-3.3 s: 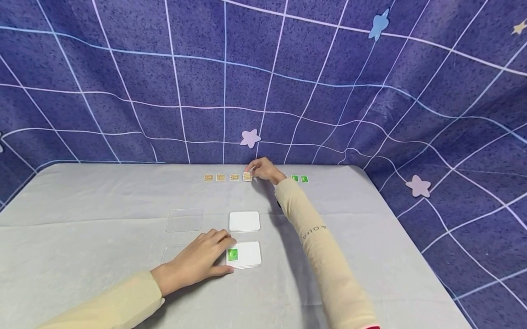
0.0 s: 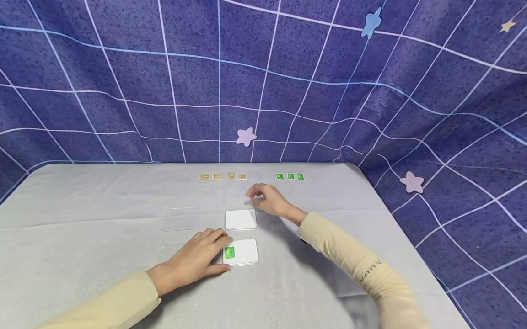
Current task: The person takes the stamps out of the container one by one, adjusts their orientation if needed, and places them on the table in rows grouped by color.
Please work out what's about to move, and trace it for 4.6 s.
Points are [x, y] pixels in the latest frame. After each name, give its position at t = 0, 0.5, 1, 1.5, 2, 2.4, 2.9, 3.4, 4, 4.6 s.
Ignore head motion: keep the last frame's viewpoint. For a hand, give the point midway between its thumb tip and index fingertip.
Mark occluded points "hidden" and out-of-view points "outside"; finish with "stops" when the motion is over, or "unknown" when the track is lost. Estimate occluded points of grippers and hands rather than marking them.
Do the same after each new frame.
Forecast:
right hand: [245, 199] [243, 217] [238, 235] [232, 244] [229, 246] stops

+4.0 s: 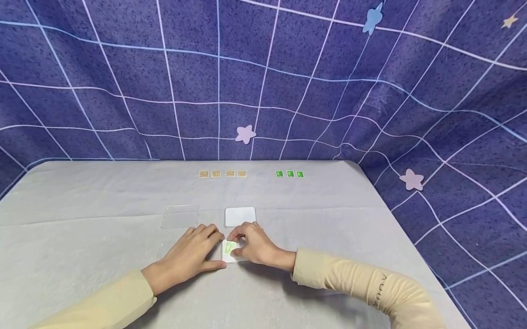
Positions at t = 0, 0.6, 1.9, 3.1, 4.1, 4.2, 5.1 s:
green postage stamp: [230, 247] [230, 248] [239, 230] [267, 186] [271, 174] stops
right hand: [226, 248] [227, 246] [238, 225] [263, 184] [268, 171] stops

